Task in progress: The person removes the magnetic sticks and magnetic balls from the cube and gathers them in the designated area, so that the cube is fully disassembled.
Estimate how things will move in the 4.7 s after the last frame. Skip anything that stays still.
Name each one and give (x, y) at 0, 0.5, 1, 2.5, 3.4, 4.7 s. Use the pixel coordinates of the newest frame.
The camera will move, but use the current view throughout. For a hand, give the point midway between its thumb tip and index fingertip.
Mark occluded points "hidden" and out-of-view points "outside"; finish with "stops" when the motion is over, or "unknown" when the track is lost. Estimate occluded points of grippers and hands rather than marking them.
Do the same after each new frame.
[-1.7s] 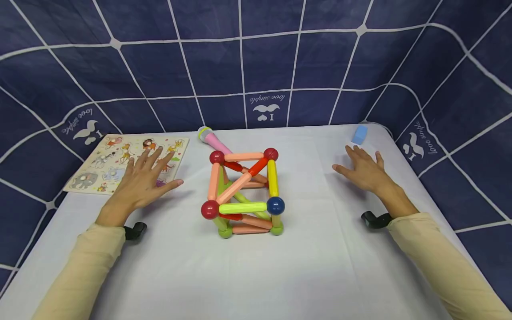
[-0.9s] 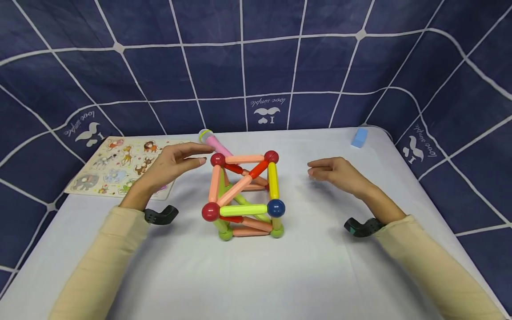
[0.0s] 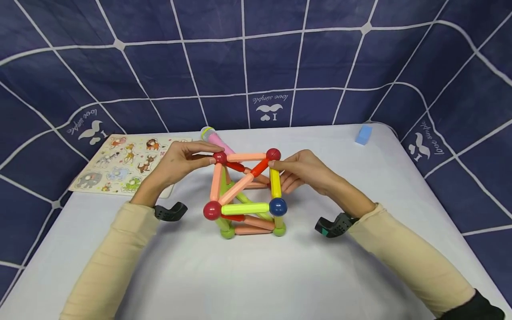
yellow magnetic stick: (275, 180) (278, 179) (278, 178) (310, 170) (301, 171) (297, 169)
right hand: (269, 171) (273, 168) (274, 185) (319, 174) (309, 168) (261, 217)

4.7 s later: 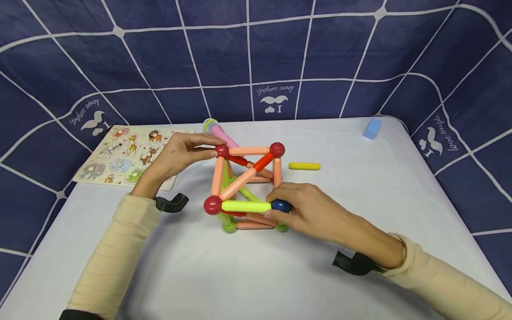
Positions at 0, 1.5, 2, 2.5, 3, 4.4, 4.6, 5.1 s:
blue magnetic ball: (281, 206) (304, 162) (303, 154) (301, 155) (292, 155) stops
lime green magnetic stick: (246, 206) (246, 206) (246, 206) (246, 206) (246, 206) (234, 207) (233, 207) (239, 206)
right hand: (263, 215) (296, 161) (300, 154) (298, 153) (296, 138) (218, 212) (219, 210) (227, 209)

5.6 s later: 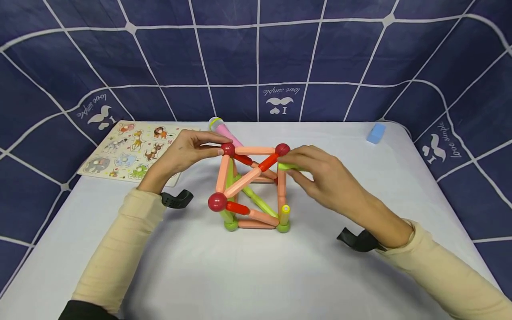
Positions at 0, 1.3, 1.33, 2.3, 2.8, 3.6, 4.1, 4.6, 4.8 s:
lime green magnetic stick: (293, 166) (300, 175) (299, 175) (309, 171) stops
yellow magnetic stick: (286, 214) (286, 214) (286, 214) (286, 214) (285, 215) (295, 211) (302, 195) (307, 181) (307, 179)
right hand: (282, 170) (297, 175) (298, 175) (293, 210) (281, 225) (292, 222) (306, 205) (310, 184) (311, 181)

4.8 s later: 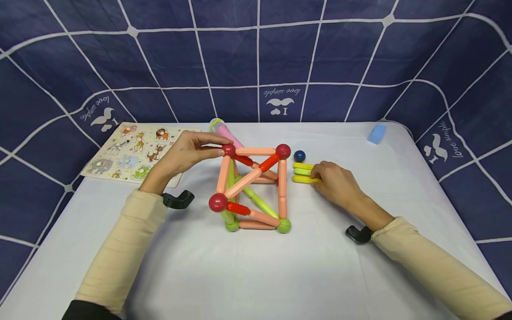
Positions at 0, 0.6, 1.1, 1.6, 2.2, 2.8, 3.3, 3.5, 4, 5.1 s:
red magnetic ball: (218, 203) (218, 203) (218, 203) (218, 203) (252, 218) (287, 207) (288, 207) (288, 207) (289, 206) (295, 201)
peach magnetic stick: (265, 218) (265, 218) (265, 218) (265, 218) (283, 204) (281, 184) stops
lime green magnetic stick: (227, 217) (227, 217) (227, 217) (227, 217) (257, 229) (284, 220) stops
short red magnetic stick: (238, 209) (238, 209) (238, 209) (238, 209) (267, 211) (284, 194) (284, 193) (284, 193) (284, 193) (280, 196)
left hand: (222, 148) (222, 148) (221, 147) (221, 148) (206, 172) (210, 210) (217, 154) (223, 147) (225, 151) (226, 151)
right hand: (312, 182) (315, 180) (299, 201) (285, 230) (295, 200) (285, 181) (293, 190) (294, 196) (280, 208) (282, 204)

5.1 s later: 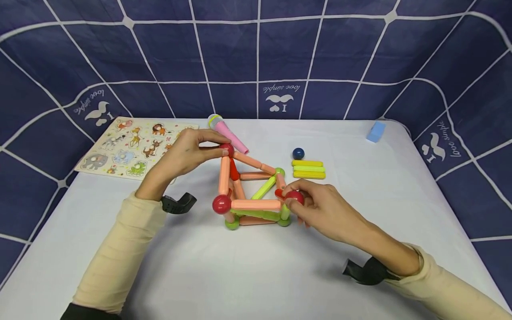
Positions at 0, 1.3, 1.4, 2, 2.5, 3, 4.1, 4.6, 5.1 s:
red magnetic ball: (294, 199) (296, 196) (296, 195) (305, 182) (313, 160) (315, 153) (309, 150) stops
peach magnetic stick: (281, 182) (281, 182) (281, 182) (281, 182) (281, 182) (281, 182) (281, 182) (283, 182) (289, 168)
right hand: (282, 202) (285, 201) (284, 200) (298, 181) (310, 160) (312, 151) (282, 178) (277, 182) (281, 175)

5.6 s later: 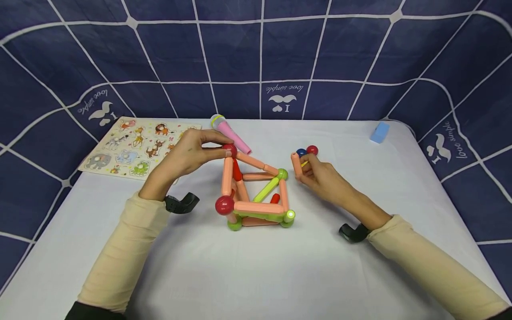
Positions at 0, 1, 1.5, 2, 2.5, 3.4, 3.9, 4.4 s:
peach magnetic stick: (297, 165) (309, 182) stops
lime green magnetic stick: (290, 217) (290, 217) (290, 217) (289, 215) (294, 206) (291, 200) (306, 195) (311, 188)
right hand: (296, 172) (316, 187) (294, 207) (281, 224) (284, 220) (289, 210) (309, 201) (318, 195)

